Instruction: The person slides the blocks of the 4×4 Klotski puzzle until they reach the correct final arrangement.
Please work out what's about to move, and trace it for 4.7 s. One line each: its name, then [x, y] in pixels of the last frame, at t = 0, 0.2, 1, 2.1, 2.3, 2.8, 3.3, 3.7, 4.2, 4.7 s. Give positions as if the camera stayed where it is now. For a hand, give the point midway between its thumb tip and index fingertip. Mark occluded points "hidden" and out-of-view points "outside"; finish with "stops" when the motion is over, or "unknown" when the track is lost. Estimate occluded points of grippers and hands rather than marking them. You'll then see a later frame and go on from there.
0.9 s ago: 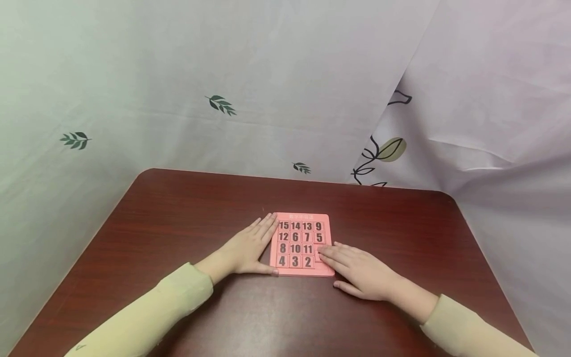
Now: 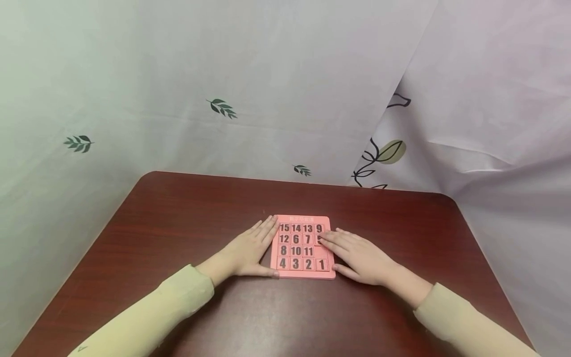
pink number 5 tile: [320, 239] [320, 240] [321, 252] [321, 252] [321, 252] [321, 252] [321, 252] [321, 252] [321, 252] hidden
pink number 9 tile: [319, 228] [319, 228] [319, 229] [319, 240] hidden hidden hidden hidden hidden hidden
right hand: [322, 258] [322, 258] [321, 252] [316, 253] [311, 248] [313, 247] [312, 246] [298, 245] [308, 244] [298, 245]

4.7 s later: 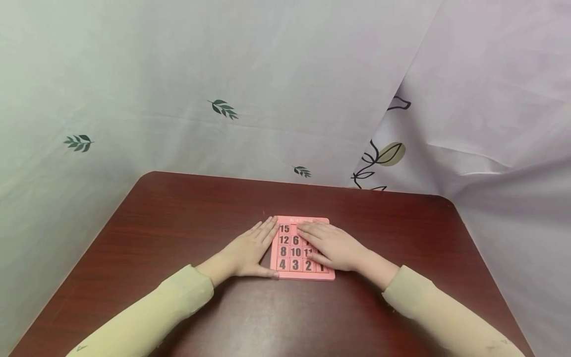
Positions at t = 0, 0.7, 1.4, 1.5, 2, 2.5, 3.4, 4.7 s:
pink number 15 tile: [285, 228] [294, 228] stops
pink number 12 tile: [284, 240] [284, 240] [284, 240] [284, 240] [284, 229] stops
pink number 8 tile: [283, 252] [283, 252] [283, 252] [283, 252] [283, 252] [284, 251] [284, 240] [284, 240]
right hand: [298, 246] [289, 244] [287, 255] [285, 258] [286, 247] [286, 263] [285, 263] [300, 279]

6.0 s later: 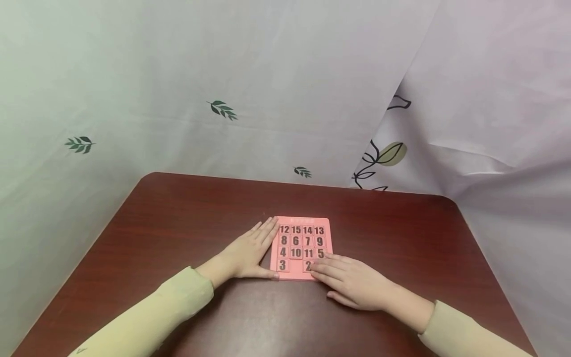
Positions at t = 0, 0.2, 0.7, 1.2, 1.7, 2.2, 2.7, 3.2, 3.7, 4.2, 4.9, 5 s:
pink number 1 tile: hidden hidden hidden [321, 266] [321, 266] [309, 266] stops
pink number 5 tile: [320, 254] [320, 254] [320, 254] [320, 254] [320, 254] [320, 254] [321, 253] [322, 265] stops
pink number 2 tile: [308, 266] [307, 266] [295, 265] stops
right hand: [314, 287] [313, 288] [301, 289] [317, 286] [329, 288] [316, 287] [324, 269] [326, 280] [326, 278] [324, 263] stops

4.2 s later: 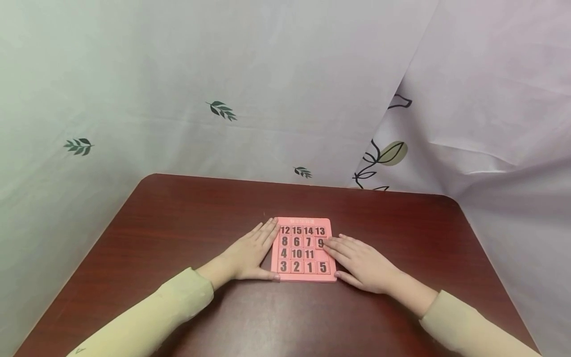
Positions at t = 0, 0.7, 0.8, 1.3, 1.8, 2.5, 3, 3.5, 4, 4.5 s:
right hand: [325, 264] [325, 264] [326, 267] [327, 269] [322, 249] [322, 260] [310, 249] [316, 248] [306, 246] [297, 246]

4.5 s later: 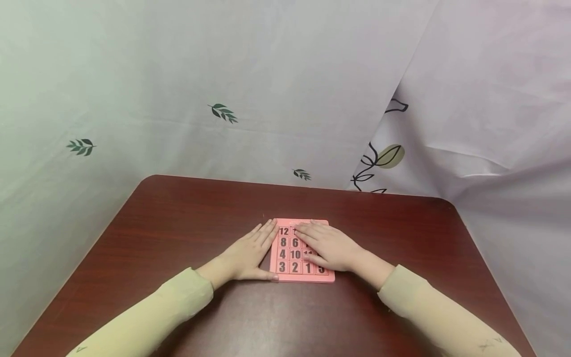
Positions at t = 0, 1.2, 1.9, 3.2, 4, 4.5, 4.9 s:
pink number 12 tile: [284, 231] [285, 231] [295, 231] hidden [295, 231] stops
pink number 8 tile: [283, 242] [283, 242] [283, 242] [284, 232] stops
pink number 4 tile: [283, 254] [283, 254] [283, 254] [283, 254] [283, 252] [284, 242] [283, 242]
right hand: [296, 247] [283, 244] [295, 246] [284, 248] [284, 272] [283, 260] [283, 278]

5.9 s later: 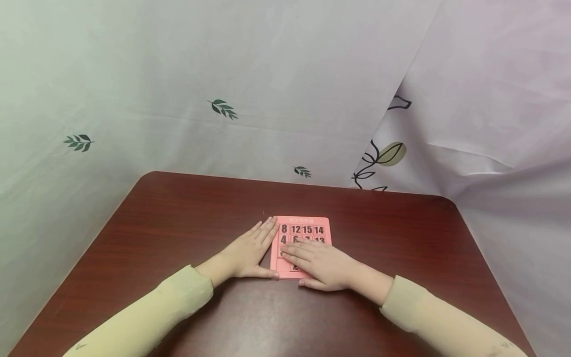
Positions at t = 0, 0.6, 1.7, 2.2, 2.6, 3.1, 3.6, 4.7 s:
pink number 1 tile: hidden hidden hidden hidden [309, 265] [296, 264] stops
pink number 5 tile: hidden hidden hidden hidden hidden hidden [321, 265] [309, 265]
pink number 2 tile: [294, 267] [296, 264] [284, 264] stops
right hand: [286, 272] [300, 285] [289, 285] [305, 283] [311, 286] [302, 286] [324, 284] [316, 283]

